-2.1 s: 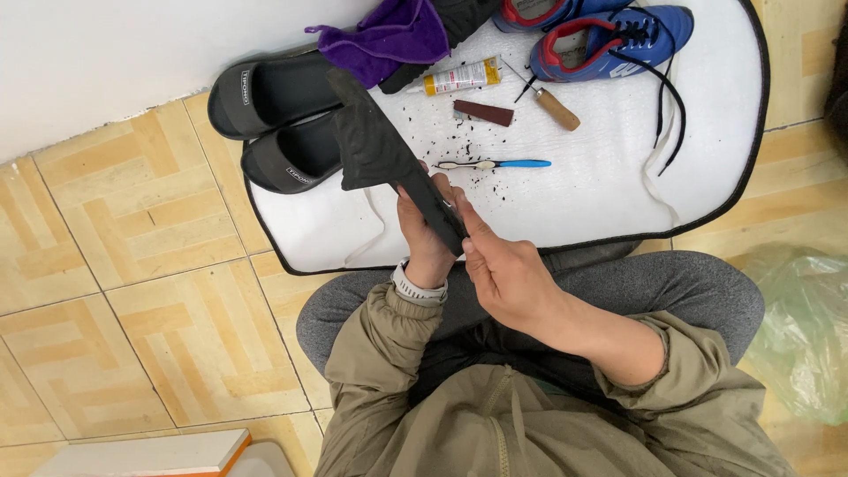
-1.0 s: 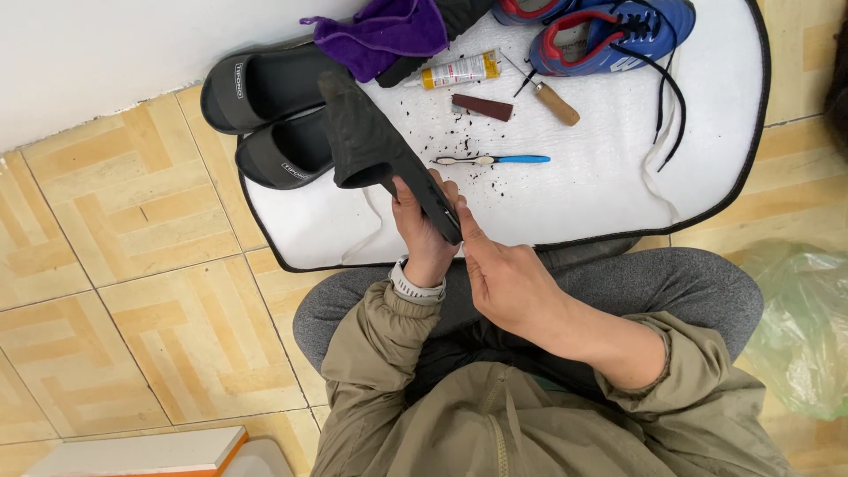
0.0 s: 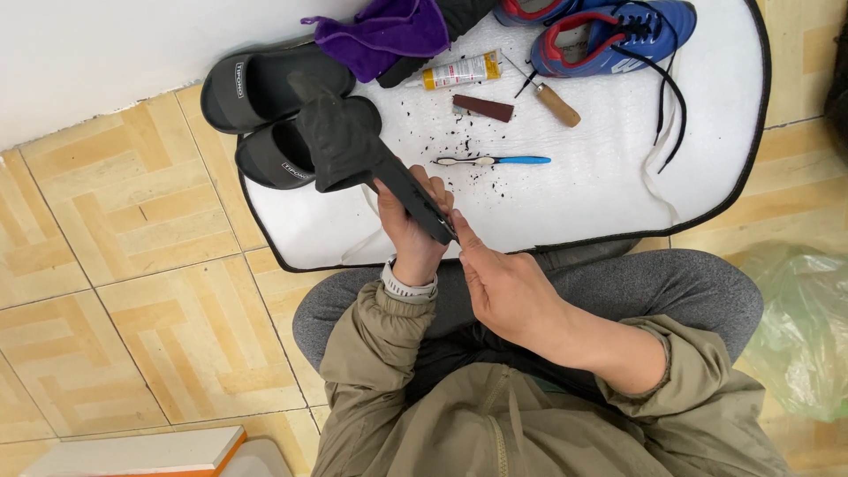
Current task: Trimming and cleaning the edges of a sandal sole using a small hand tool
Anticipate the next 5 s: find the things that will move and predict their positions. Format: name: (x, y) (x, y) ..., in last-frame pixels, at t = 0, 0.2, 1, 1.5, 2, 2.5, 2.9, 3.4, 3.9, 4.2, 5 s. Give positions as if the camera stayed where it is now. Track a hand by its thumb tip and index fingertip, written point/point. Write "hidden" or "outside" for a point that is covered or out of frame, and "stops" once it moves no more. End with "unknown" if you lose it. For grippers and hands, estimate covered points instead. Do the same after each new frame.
worn black slide sandal: (362, 155) (376, 156) (358, 153) (365, 152) (388, 152) (381, 155) (362, 156) (379, 155) (388, 156) (361, 153) (365, 153)
thin blade tool with pale wooden handle: (474, 258) (479, 245) (475, 252) (474, 257) (480, 240) (471, 259) (471, 261) (478, 249) (485, 243) (476, 258) (473, 259)
left hand: (374, 182)/(410, 179) (394, 188)/(419, 192) (359, 176)/(396, 170) (378, 178)/(414, 193) (401, 178)/(420, 187) (386, 186)/(417, 175) (370, 181)/(400, 168) (394, 187)/(420, 196) (408, 192)/(419, 196) (370, 183)/(397, 182) (379, 182)/(412, 186)
right hand: (469, 256)/(449, 210) (472, 243)/(457, 197) (472, 253)/(452, 212) (467, 254)/(448, 208) (476, 238)/(461, 197) (467, 256)/(451, 208) (468, 259)/(448, 211) (473, 250)/(456, 202) (476, 235)/(460, 203) (472, 255)/(447, 215) (471, 257)/(446, 213)

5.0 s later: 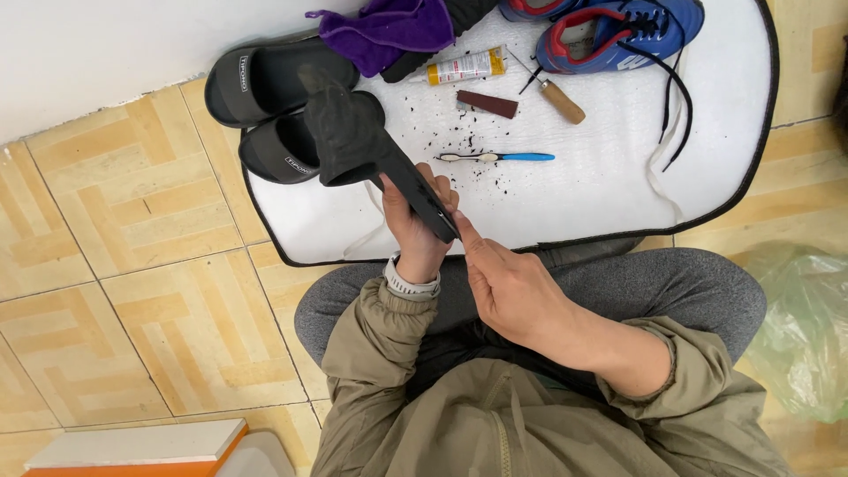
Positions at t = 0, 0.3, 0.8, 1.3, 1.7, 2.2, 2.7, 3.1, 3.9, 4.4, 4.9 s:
worn black slide sandal: (370, 150) (387, 150) (395, 149) (395, 147) (390, 154) (382, 152) (375, 157) (375, 154) (356, 151) (357, 144) (370, 141)
thin blade tool with pale wooden handle: (477, 257) (482, 244) (486, 241) (473, 240) (488, 224) (482, 231) (482, 229) (483, 262) (477, 216) (494, 199) (480, 229)
left hand: (383, 179)/(416, 183) (404, 185)/(423, 190) (411, 186)/(422, 187) (398, 178)/(431, 194) (401, 178)/(427, 183) (393, 178)/(420, 167) (385, 181)/(412, 168) (382, 178)/(408, 161) (368, 175)/(396, 161) (370, 164)/(394, 163) (376, 163)/(413, 174)
right hand: (475, 255)/(450, 211) (477, 241)/(460, 198) (487, 240)/(465, 205) (473, 240)/(455, 195) (481, 214)/(488, 217) (473, 223)/(484, 229) (469, 219)/(483, 230) (465, 225)/(472, 262) (470, 215)/(477, 207) (474, 196)/(486, 180) (474, 227)/(475, 222)

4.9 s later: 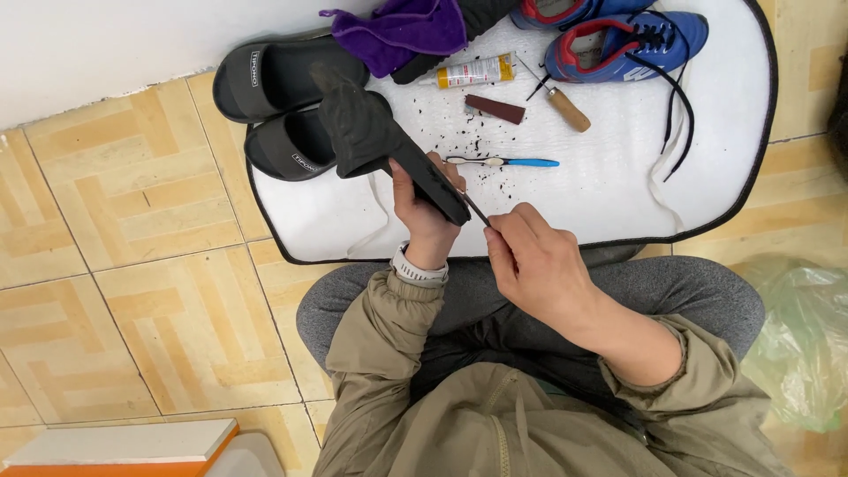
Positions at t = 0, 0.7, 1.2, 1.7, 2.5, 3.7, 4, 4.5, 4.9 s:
worn black slide sandal: (382, 139) (398, 141) (387, 143) (381, 146) (389, 143) (405, 143) (404, 142) (390, 159) (401, 148)
thin blade tool with pale wooden handle: (493, 229) (490, 231) (493, 242) (489, 249) (491, 245) (497, 236) (493, 232) (496, 235) (493, 271)
left hand: (387, 161)/(424, 174) (411, 167)/(439, 181) (390, 169)/(424, 166) (386, 166)/(420, 168) (400, 169)/(429, 184) (415, 170)/(436, 185) (413, 172)/(430, 184) (408, 180)/(427, 180) (409, 180)/(433, 167)
right hand: (486, 227)/(487, 222) (483, 219)/(486, 224) (491, 237)/(491, 242) (480, 246)/(488, 248) (483, 241)/(491, 242) (492, 228)/(493, 235) (486, 224)/(489, 232) (484, 223)/(497, 237) (482, 237)/(486, 262)

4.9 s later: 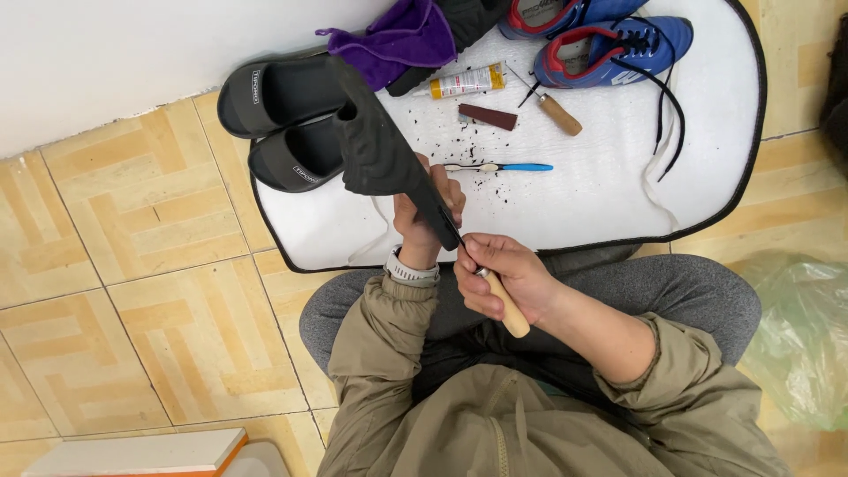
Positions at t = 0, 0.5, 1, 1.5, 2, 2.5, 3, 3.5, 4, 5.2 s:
worn black slide sandal: (391, 156) (412, 145) (415, 143) (322, 141) (352, 141) (364, 146) (374, 155) (378, 154) (386, 150) (391, 145)
thin blade tool with pale wooden handle: (484, 273) (487, 276) (487, 283) (510, 224) (470, 243) (472, 240) (473, 236) (474, 227) (481, 225) (485, 226)
left hand: (399, 187)/(423, 173) (412, 183)/(438, 173) (427, 192)/(443, 171) (329, 163)/(361, 158) (357, 164)/(390, 163) (373, 170)/(406, 174) (382, 178)/(416, 184) (392, 177)/(417, 183) (396, 173)/(415, 183) (393, 166)/(414, 179)
right hand: (472, 240)/(476, 265) (475, 246)/(486, 269) (476, 254)/(484, 274) (503, 218)/(508, 238) (460, 233)/(468, 245) (462, 231)/(476, 249) (461, 227)/(477, 250) (463, 213)/(477, 237) (467, 208)/(484, 233) (475, 210)/(488, 239)

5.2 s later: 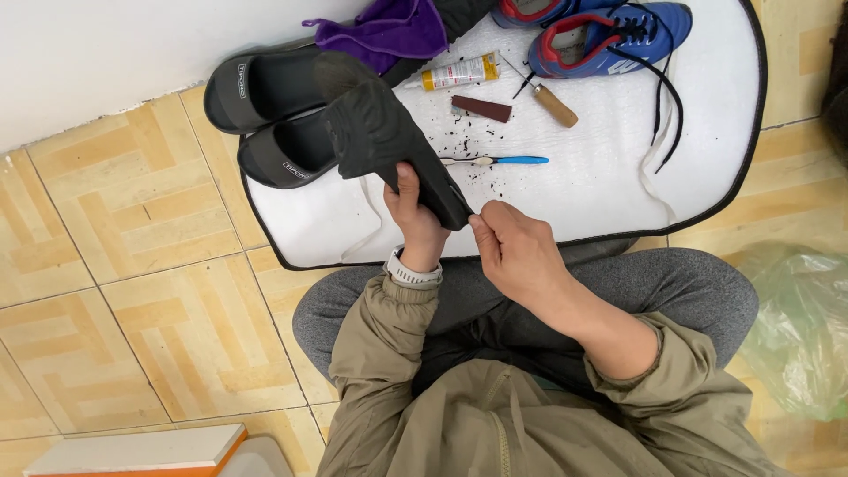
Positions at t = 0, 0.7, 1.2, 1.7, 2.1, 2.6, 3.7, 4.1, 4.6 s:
worn black slide sandal: (387, 139) (381, 136) (350, 136) (366, 135) (388, 138) (402, 135) stops
thin blade tool with pale wooden handle: (484, 224) (483, 220) (475, 241) (465, 222) (468, 215) (489, 183) (493, 224) (475, 229) (477, 230)
left hand: (389, 162)/(410, 174) (386, 160)/(407, 174) (347, 162)/(383, 175) (370, 168)/(410, 185) (388, 164)/(419, 176) (402, 160)/(427, 177) (403, 172)/(439, 167) (398, 172)/(434, 172) (401, 166)/(434, 179)
right hand: (474, 208)/(487, 237) (476, 203)/(486, 231) (465, 230)/(481, 254) (419, 228)/(442, 214) (453, 204)/(454, 222) (471, 169)/(468, 200) (487, 215)/(483, 221) (470, 229)/(469, 218) (470, 226)/(462, 209)

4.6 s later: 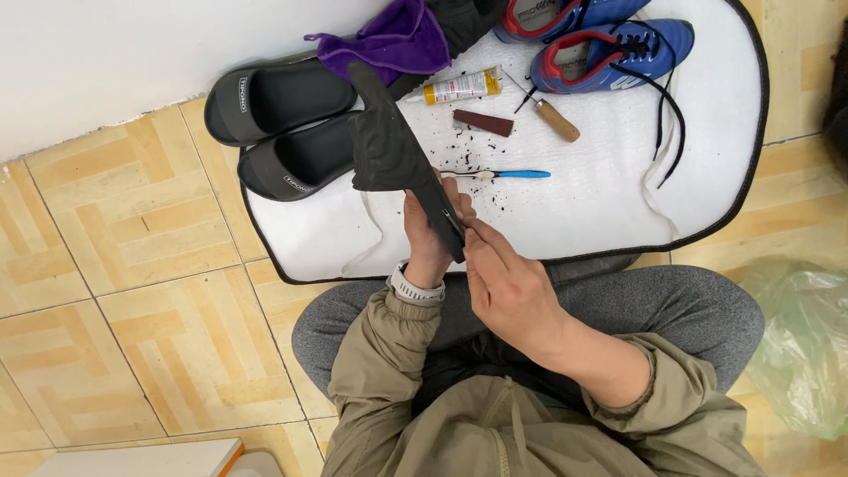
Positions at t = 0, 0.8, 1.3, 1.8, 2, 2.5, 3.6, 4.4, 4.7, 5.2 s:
worn black slide sandal: (400, 160) (397, 158) (396, 156) (369, 158) (368, 156) (377, 155) (364, 161) (363, 164) (363, 168) (343, 171)
thin blade tool with pale wooden handle: (477, 252) (477, 250) (478, 242) (479, 256) (470, 253) (466, 241) (477, 243) (472, 251) (472, 250) (470, 227)
left hand: (402, 186)/(434, 198) (401, 182)/(430, 198) (400, 180)/(426, 193) (373, 180)/(407, 189) (373, 183)/(408, 189) (385, 180)/(418, 189) (373, 184)/(402, 187) (371, 191)/(401, 184) (372, 189)/(401, 185) (358, 193)/(390, 193)
right hand: (470, 248)/(462, 231) (465, 240)/(461, 230) (473, 232)/(465, 217) (454, 252)/(454, 225) (459, 254)/(444, 221) (458, 247)/(445, 202) (457, 237)/(469, 222) (466, 235)/(462, 255) (454, 245)/(465, 235) (467, 231)/(462, 209)

